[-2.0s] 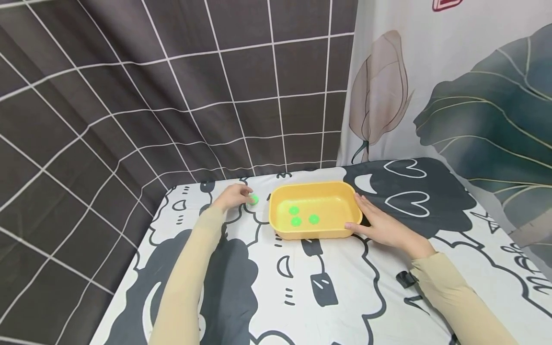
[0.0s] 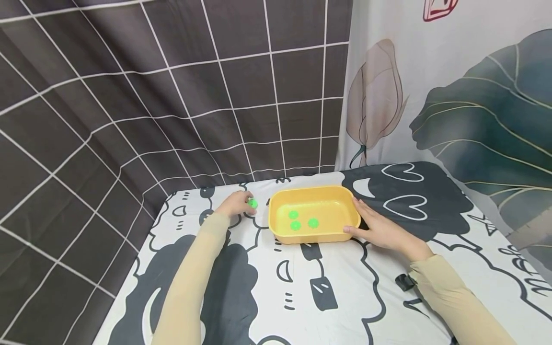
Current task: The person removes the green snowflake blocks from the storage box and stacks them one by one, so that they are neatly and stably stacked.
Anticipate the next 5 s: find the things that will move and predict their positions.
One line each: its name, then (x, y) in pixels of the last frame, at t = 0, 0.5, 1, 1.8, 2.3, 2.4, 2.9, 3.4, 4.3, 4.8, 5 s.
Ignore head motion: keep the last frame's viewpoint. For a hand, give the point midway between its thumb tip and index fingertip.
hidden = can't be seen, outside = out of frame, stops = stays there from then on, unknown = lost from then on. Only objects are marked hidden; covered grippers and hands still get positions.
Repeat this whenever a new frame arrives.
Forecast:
green snowflake block: (313, 223) (313, 223) (313, 223) (313, 223) hidden hidden hidden (303, 221) (298, 184) (282, 176) (273, 174)
left hand: (257, 204) (270, 184) (298, 176) (320, 216) (326, 228) (326, 229) (319, 228) (315, 222) (308, 184) (291, 171) (278, 169)

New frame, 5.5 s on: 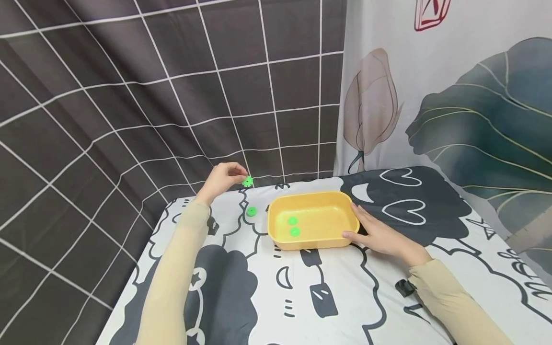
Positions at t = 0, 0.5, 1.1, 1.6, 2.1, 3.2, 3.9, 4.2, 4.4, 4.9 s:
green snowflake block: (248, 181) (238, 186) (238, 192) (247, 203) (251, 208) stops
left hand: (248, 176) (238, 182) (238, 189) (247, 198) (251, 204) (252, 205) (258, 212) stops

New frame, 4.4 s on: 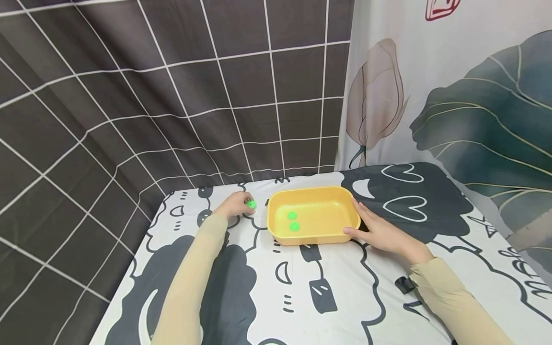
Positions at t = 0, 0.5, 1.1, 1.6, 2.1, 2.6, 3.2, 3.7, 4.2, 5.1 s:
left hand: (257, 207) (257, 207) (257, 207) (256, 207) (257, 203) (265, 184) (288, 176) (301, 189) (301, 209) (298, 226)

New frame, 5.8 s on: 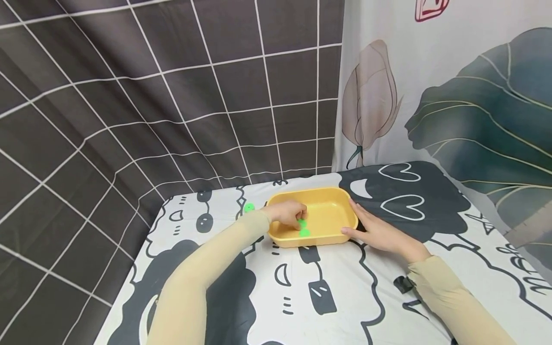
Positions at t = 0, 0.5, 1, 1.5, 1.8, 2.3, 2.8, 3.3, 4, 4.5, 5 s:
green snowflake block: (303, 223) (304, 223) (305, 223) (303, 220) (296, 210) (277, 196) (252, 190) (246, 196) (249, 205) stops
left hand: (305, 225) (308, 223) (309, 223) (306, 217) (299, 207) (279, 194) (252, 187) (247, 193) (250, 199) (250, 202) (250, 209)

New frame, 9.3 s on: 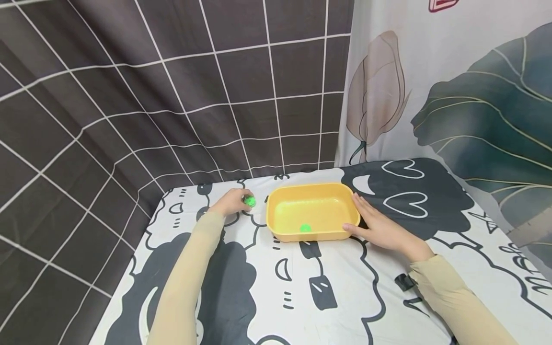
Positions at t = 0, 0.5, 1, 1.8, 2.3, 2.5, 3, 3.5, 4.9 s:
green snowflake block: (305, 229) (305, 229) (305, 229) (305, 229) (305, 229) (305, 229) (308, 228) (308, 229) (269, 188)
left hand: (255, 204) (258, 194) (276, 187) (305, 214) (307, 226) (309, 227) (313, 230) (311, 230) (271, 185)

